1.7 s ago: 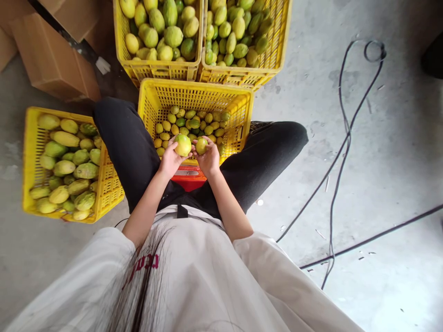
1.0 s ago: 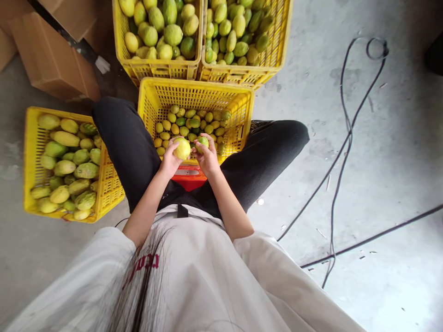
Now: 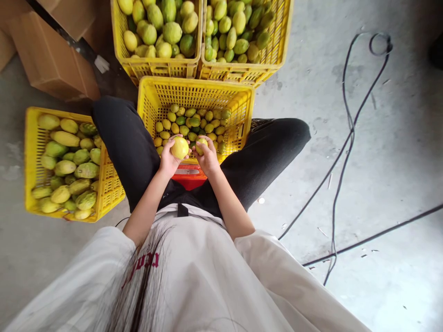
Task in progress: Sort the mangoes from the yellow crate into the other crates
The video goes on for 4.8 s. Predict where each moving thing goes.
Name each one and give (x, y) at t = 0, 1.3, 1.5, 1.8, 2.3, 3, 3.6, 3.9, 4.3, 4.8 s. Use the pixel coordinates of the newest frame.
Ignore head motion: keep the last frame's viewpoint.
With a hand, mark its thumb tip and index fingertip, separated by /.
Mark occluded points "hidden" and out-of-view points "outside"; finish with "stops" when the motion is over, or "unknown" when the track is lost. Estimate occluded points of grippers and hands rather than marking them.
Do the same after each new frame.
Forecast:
round yellow mango: (179, 148) (177, 149) (177, 149) (170, 119) hidden hidden hidden hidden hidden hidden
left hand: (176, 137)/(180, 136) (176, 143)/(171, 145) (175, 144)/(171, 145) (168, 107)/(163, 108) (163, 96)/(162, 93) (171, 114)/(169, 112) (171, 122)/(172, 123) (170, 123)/(171, 126) (171, 123)/(172, 127) (166, 126)/(168, 128)

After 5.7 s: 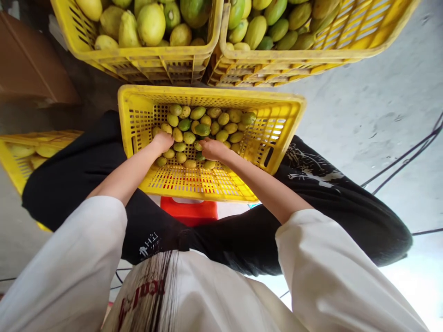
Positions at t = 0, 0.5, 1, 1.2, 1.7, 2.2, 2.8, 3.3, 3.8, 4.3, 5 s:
light yellow-green mango: hidden hidden hidden hidden hidden (187, 143) (182, 135) (197, 131) (201, 130) (193, 124) (201, 124)
large green mango: hidden hidden hidden hidden (198, 146) (202, 146) (240, 135) (243, 126) (236, 135) (251, 124) (240, 130)
left hand: (168, 143)/(171, 142) (180, 150)/(183, 146) (184, 147)/(184, 148) (186, 149)/(185, 148) (182, 164)/(185, 152) (192, 151)/(186, 138) (216, 137)/(199, 114) (218, 112)/(209, 120) (230, 114)/(219, 120) (212, 104)/(205, 105) (200, 110)/(213, 113)
right hand: (204, 149)/(199, 146) (190, 147)/(184, 137) (183, 139)/(182, 135) (185, 139)/(183, 136) (195, 155)/(192, 141) (193, 133)/(194, 138) (225, 108)/(224, 116) (246, 105)/(230, 109) (229, 111)/(227, 114) (254, 100)/(237, 109) (254, 107)/(243, 113)

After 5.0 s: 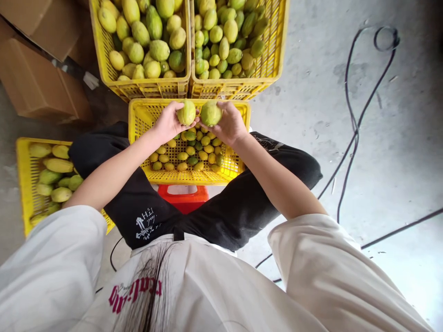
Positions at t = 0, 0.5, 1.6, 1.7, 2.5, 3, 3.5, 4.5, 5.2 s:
large green mango: (210, 113) (213, 122) (206, 109) (206, 113) (203, 121) (203, 117) (210, 118) stops
left hand: (185, 102)/(193, 105) (187, 98)/(194, 102) (192, 98)/(190, 99) (193, 100)/(191, 100) (190, 107)/(183, 108) (185, 100)/(188, 106) (191, 106)/(186, 105) (197, 112)/(187, 110) (187, 108)/(181, 110)
right hand: (214, 96)/(211, 104) (215, 97)/(212, 112) (206, 93)/(201, 102) (200, 97)/(202, 102) (194, 100)/(200, 109) (193, 101)/(202, 107) (202, 108)/(208, 109) (200, 112)/(208, 113) (202, 106)/(205, 113)

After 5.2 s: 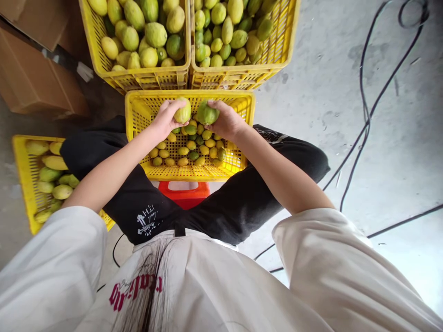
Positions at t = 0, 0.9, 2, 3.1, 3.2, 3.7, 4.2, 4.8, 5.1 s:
light yellow-green mango: (182, 111) (177, 108) hidden (183, 128) (183, 130) (183, 133) (179, 120) (180, 122) (181, 118)
large green mango: (208, 113) (210, 113) (212, 116) (211, 123) (211, 124) (209, 125) (210, 115) stops
right hand: (202, 98)/(206, 105) (205, 94)/(209, 105) (203, 100)/(210, 107) (203, 108)/(209, 111) (201, 109)/(207, 111) (196, 110)/(207, 113) (201, 104)/(208, 108) (206, 103)/(210, 108) (206, 98)/(212, 105)

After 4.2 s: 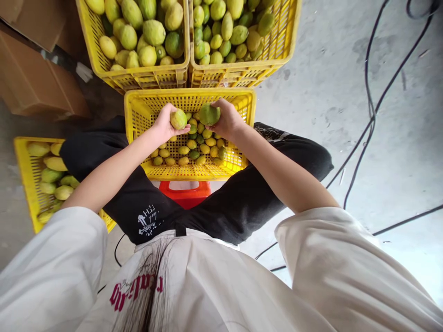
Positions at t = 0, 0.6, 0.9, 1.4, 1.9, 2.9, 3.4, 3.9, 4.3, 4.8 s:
light yellow-green mango: (179, 119) (179, 121) (180, 118) (183, 118) (179, 125) (186, 135) (185, 120) (183, 118) (180, 118) (184, 119)
left hand: (182, 100)/(182, 107) (193, 104)/(184, 109) (187, 99)/(187, 109) (194, 102)/(185, 108) (192, 110)/(184, 113) (195, 133)/(190, 127) (194, 110)/(187, 112) (193, 101)/(181, 107) (191, 100)/(184, 104) (181, 105)/(189, 112)
right hand: (200, 103)/(207, 107) (205, 102)/(210, 107) (205, 97)/(211, 104) (201, 100)/(207, 105) (212, 97)/(216, 106) (201, 106)/(210, 109) (204, 99)/(210, 106) (194, 103)/(206, 109) (202, 98)/(207, 105) (199, 105)/(207, 107)

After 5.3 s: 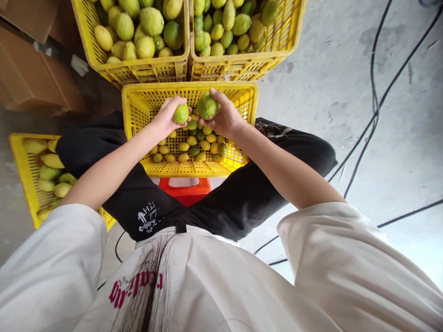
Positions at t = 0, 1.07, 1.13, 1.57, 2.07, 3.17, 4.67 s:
light yellow-green mango: (181, 113) (188, 115) (186, 114) (188, 117) (185, 132) (181, 126) (183, 118)
large green mango: (208, 106) (212, 111) (211, 110) (210, 115) (208, 119) (198, 119) (200, 113)
left hand: (192, 91)/(185, 98) (190, 102)/(194, 109) (189, 98)/(193, 103) (193, 101)/(193, 101) (192, 121)/(188, 122) (187, 114)/(184, 116) (194, 99)/(184, 107)
right hand: (203, 87)/(206, 98) (218, 95)/(210, 104) (219, 95)/(212, 103) (205, 105)/(205, 105) (203, 105)/(203, 109) (195, 103)/(199, 109) (189, 102)/(196, 104)

